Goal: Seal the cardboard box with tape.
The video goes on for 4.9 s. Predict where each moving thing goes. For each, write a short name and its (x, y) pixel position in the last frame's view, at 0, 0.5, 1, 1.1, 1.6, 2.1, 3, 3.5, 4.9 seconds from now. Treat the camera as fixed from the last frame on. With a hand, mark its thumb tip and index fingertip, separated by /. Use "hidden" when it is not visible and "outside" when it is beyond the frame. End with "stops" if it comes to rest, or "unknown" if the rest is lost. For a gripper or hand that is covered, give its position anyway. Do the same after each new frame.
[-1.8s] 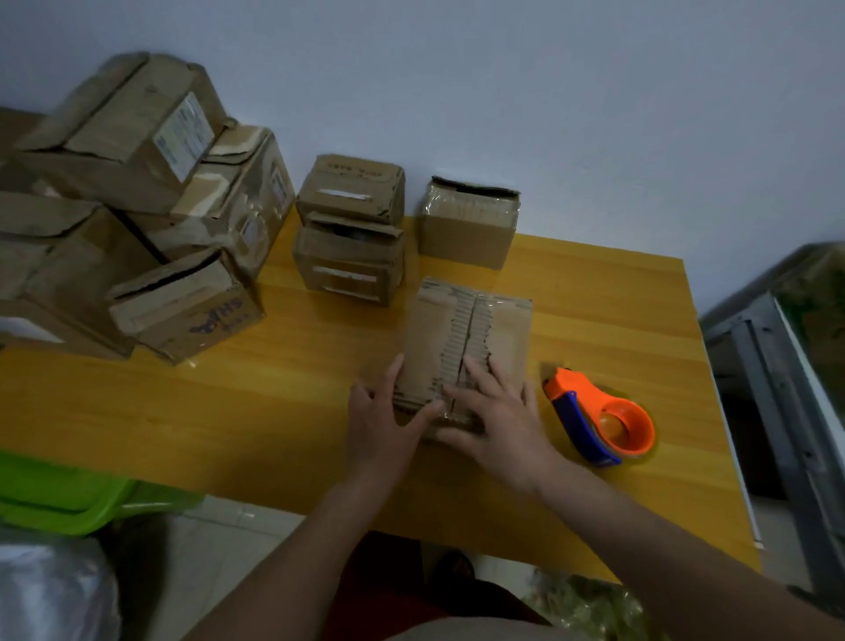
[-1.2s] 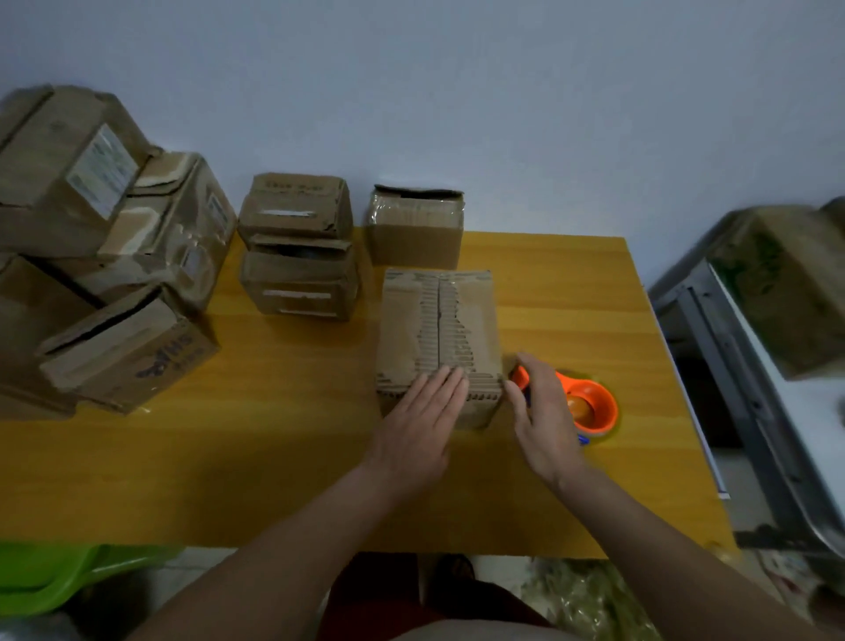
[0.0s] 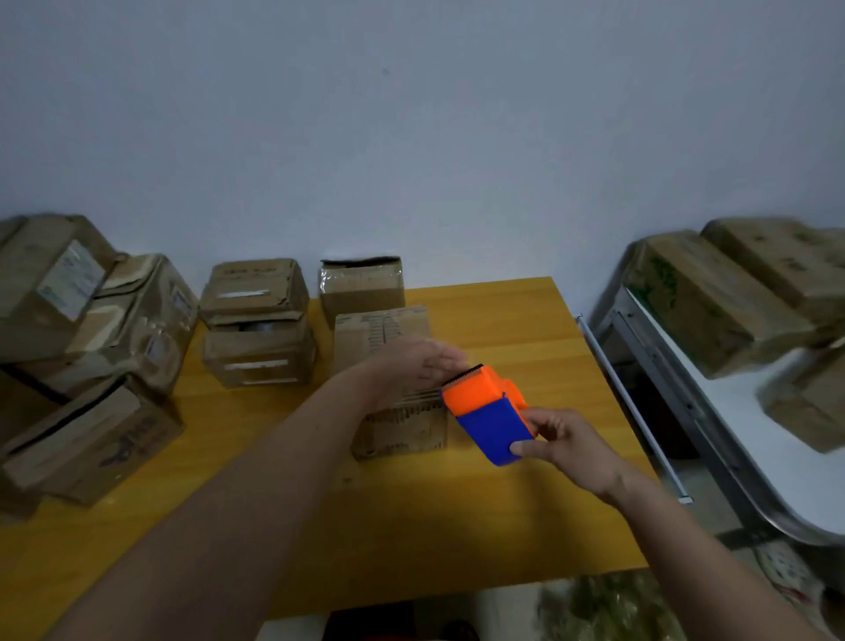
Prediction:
orange and blue tape dispenser: (490, 414) (473, 417) (454, 424) (458, 435) (439, 438) (414, 406) (398, 391) (466, 384) (512, 390)
left hand: (443, 349)/(463, 361) (420, 366)/(440, 364) (400, 376)/(402, 379) (387, 378)/(388, 380) (340, 403)/(339, 402) (318, 408)/(320, 405) (353, 447)/(351, 388) (347, 439)/(347, 387) (408, 453)/(430, 382)
right hand: (513, 448)/(502, 438) (478, 429)/(482, 431) (443, 425)/(459, 431) (447, 437)/(465, 435) (424, 439)/(443, 434) (392, 410)/(417, 392) (377, 403)/(403, 373) (444, 406)/(480, 385) (483, 407)/(514, 385)

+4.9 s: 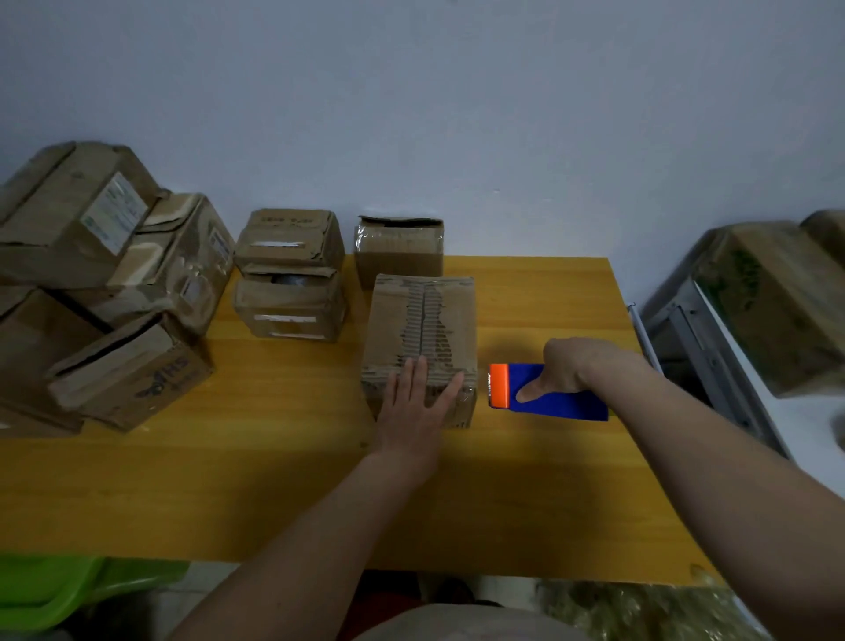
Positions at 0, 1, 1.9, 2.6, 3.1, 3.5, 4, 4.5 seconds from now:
cardboard box with torn corrugated top: (421, 346) (404, 363) (376, 396) (376, 391) (377, 394) (372, 388) (375, 386) (377, 382)
orange and blue tape dispenser: (549, 391) (559, 426) (549, 434) stops
left hand: (426, 432)/(459, 363) (408, 429)/(429, 369) (423, 445)/(420, 376) (428, 436)/(407, 361) (428, 434)/(406, 357) (427, 431)/(406, 356) (422, 434)/(398, 354) (391, 450)/(399, 370)
right hand: (513, 398)/(550, 378) (525, 382)/(531, 388) (411, 332)/(413, 336) (425, 305)/(404, 332) (437, 320)/(424, 346) (425, 381)/(442, 364) (433, 402)/(442, 388) (451, 394)/(428, 387)

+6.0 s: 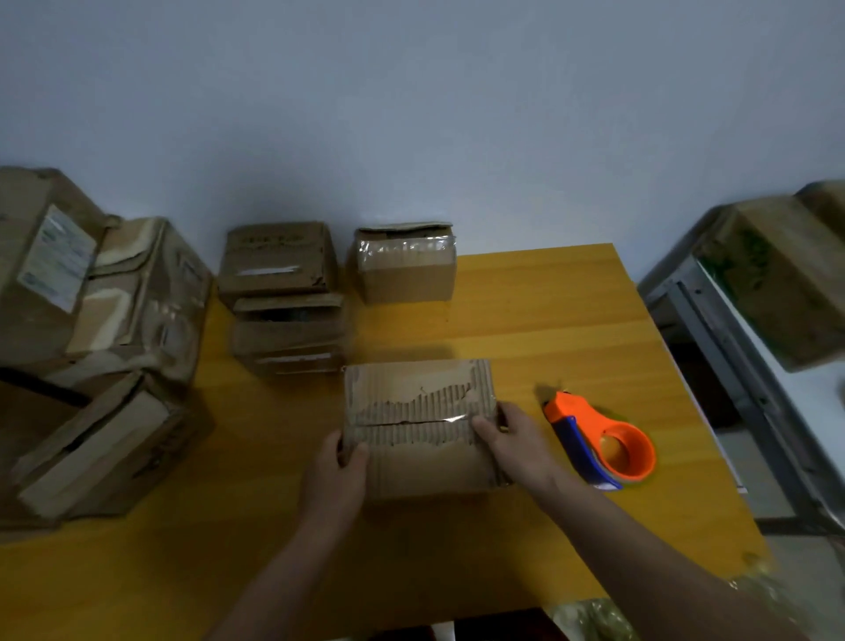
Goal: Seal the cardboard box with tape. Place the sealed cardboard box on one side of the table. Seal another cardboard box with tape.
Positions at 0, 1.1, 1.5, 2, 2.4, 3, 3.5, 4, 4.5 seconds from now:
cardboard box with torn corrugated top: (422, 426) (601, 262) (608, 243) stops
small plain cardboard box: (405, 263) (405, 263) (405, 263) (405, 263) (431, 274) (477, 421) (488, 475) (490, 481) (498, 471)
left hand: (362, 439)/(355, 425) (568, 306)/(580, 280) (577, 275)/(576, 241) (376, 262)/(338, 236) (396, 285)/(368, 262) (442, 432)/(425, 381) (469, 495)/(440, 450) (507, 521)/(495, 441) (504, 505)/(495, 430)
right hand: (474, 416)/(483, 401) (649, 291)/(631, 248) (645, 261)/(632, 220) (452, 263)/(468, 235) (459, 281)/(481, 253) (517, 428)/(517, 379) (536, 485)/(532, 450) (535, 488)/(527, 470) (587, 469)/(610, 457)

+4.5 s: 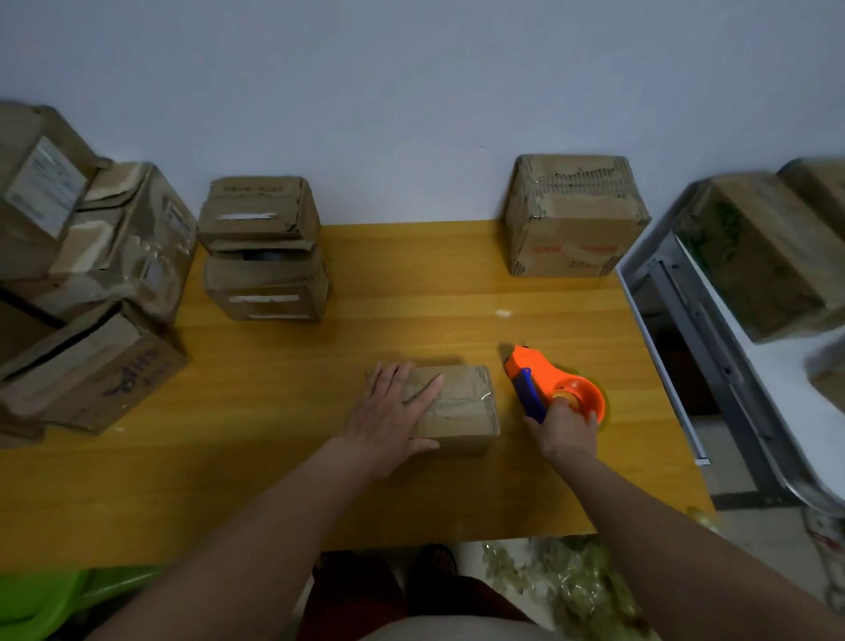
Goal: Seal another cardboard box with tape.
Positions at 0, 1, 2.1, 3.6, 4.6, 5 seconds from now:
orange and blue tape dispenser: (552, 389) (478, 366) (452, 382) (455, 394) (456, 386) (456, 384)
small plain cardboard box: (440, 407) (432, 423) (415, 434) (426, 424) (407, 414) (409, 416)
left hand: (441, 437)/(439, 367) (434, 445)/(413, 373) (379, 369)/(381, 370) (404, 465)/(349, 391) (392, 445)/(380, 357) (420, 440)/(387, 347)
right hand: (533, 417)/(557, 408) (498, 313)/(512, 361) (438, 383)/(457, 386) (411, 390)/(451, 369) (411, 390)/(454, 374) (414, 389)/(448, 376)

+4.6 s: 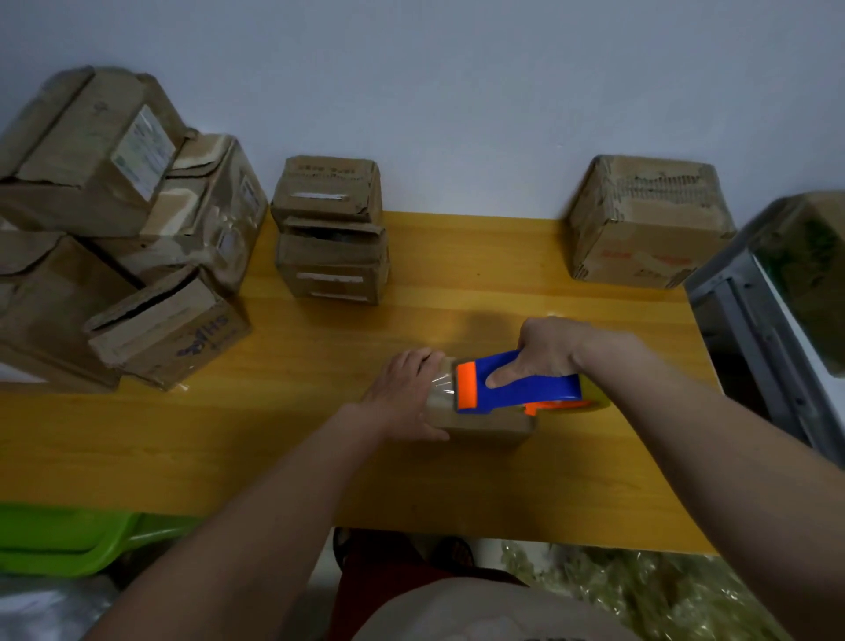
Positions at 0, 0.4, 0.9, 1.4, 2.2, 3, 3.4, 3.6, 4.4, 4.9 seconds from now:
orange and blue tape dispenser: (527, 385) (526, 384) (580, 383) (579, 385) (625, 403) (580, 396) (574, 401) stops
small plain cardboard box: (470, 407) (472, 409) (469, 397) (470, 394) (467, 390) (464, 368) (448, 371) (439, 364) (410, 366) (410, 370)
left hand: (449, 436)/(444, 348) (478, 434)/(452, 339) (476, 435)/(449, 350) (525, 442)/(496, 342) (513, 436)/(503, 338) (491, 418)/(438, 329) (445, 423)/(425, 350) (436, 423)/(423, 349) (393, 421)/(377, 328) (379, 422)/(380, 337)
right hand: (481, 384)/(523, 372) (482, 383)/(517, 374) (542, 382)/(580, 383) (538, 378)/(573, 386) (600, 401)/(631, 416) (556, 398)/(585, 401) (493, 371)/(487, 341) (466, 351)/(491, 322) (465, 345)/(495, 332) (362, 411)/(356, 386)

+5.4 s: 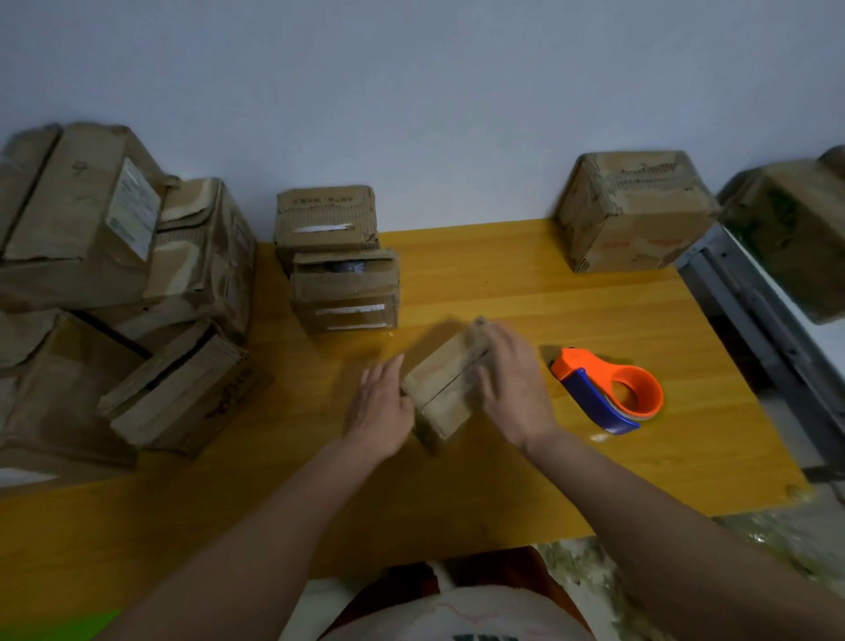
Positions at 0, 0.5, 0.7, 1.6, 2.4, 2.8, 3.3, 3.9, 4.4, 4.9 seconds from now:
orange and blue tape dispenser: (606, 389) (603, 382) (599, 382) (587, 369) (596, 371) (594, 390) (576, 435) (570, 430) stops
small plain cardboard box: (449, 379) (494, 406) (495, 398) (498, 397) (498, 397) (498, 397) (498, 397) (498, 397) (487, 390) (491, 394)
left hand: (407, 394)/(400, 345) (465, 465)/(469, 362) (460, 450)/(469, 357) (551, 297)/(557, 294) (557, 275)/(574, 315) (538, 326)/(533, 331) (529, 327)/(522, 335) (502, 341)/(459, 334) (492, 341)/(501, 325) (499, 363)/(518, 307)
right hand: (479, 366)/(482, 325) (584, 400)/(628, 384) (602, 407)/(612, 398) (624, 396)/(598, 388) (618, 393)/(595, 379) (607, 393)/(599, 401) (579, 421)/(574, 439) (565, 411)/(566, 430) stops

